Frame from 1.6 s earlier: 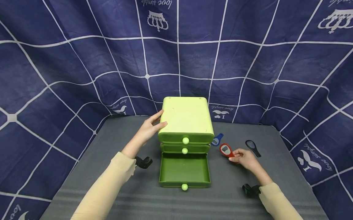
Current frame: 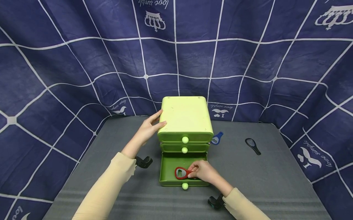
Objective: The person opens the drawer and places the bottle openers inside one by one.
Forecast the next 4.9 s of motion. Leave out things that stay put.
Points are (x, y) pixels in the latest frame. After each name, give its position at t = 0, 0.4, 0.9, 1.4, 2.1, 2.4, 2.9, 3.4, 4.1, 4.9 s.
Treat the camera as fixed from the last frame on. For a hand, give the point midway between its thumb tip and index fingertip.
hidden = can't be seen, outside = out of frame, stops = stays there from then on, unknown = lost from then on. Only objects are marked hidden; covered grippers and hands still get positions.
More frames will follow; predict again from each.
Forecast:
black bottle opener: (253, 145) (253, 145) (253, 145) (253, 145) (252, 145) (253, 146) (253, 146) (252, 146) (234, 154) (193, 166)
right hand: (186, 177) (185, 179) (185, 178) (205, 160) (257, 149) (263, 152) (262, 152) (258, 155) (241, 159) (200, 169)

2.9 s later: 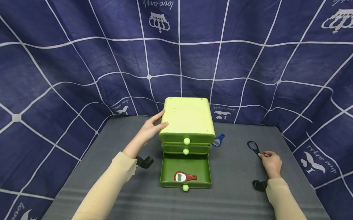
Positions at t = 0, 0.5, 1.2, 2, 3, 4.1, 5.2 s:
black bottle opener: (255, 149) (255, 148) (236, 156) (195, 168) (186, 169) stops
right hand: (265, 155) (260, 158) (243, 162) (201, 171) (190, 173) (214, 157) (222, 144)

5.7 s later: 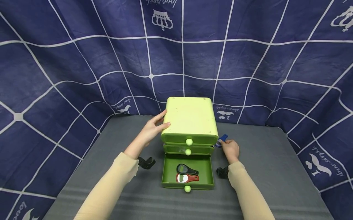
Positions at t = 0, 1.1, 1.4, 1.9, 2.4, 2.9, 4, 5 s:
blue bottle opener: (222, 140) (218, 144) (218, 144) (220, 146) (221, 149) (223, 151) (195, 170) (191, 165)
right hand: (224, 143) (220, 147) (219, 148) (218, 148) (216, 147) (222, 157) (194, 173) (192, 167)

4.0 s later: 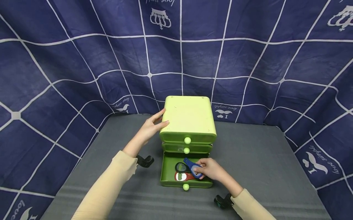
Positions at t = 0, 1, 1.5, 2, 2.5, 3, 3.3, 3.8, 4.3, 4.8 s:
green drawer with round knob: (186, 172) (186, 172) (186, 172) (186, 172) (186, 172) (186, 168) (186, 164) (186, 157) stops
right hand: (192, 171) (191, 165) (182, 186) (179, 200) (180, 191) (179, 183) (181, 174) (181, 162) stops

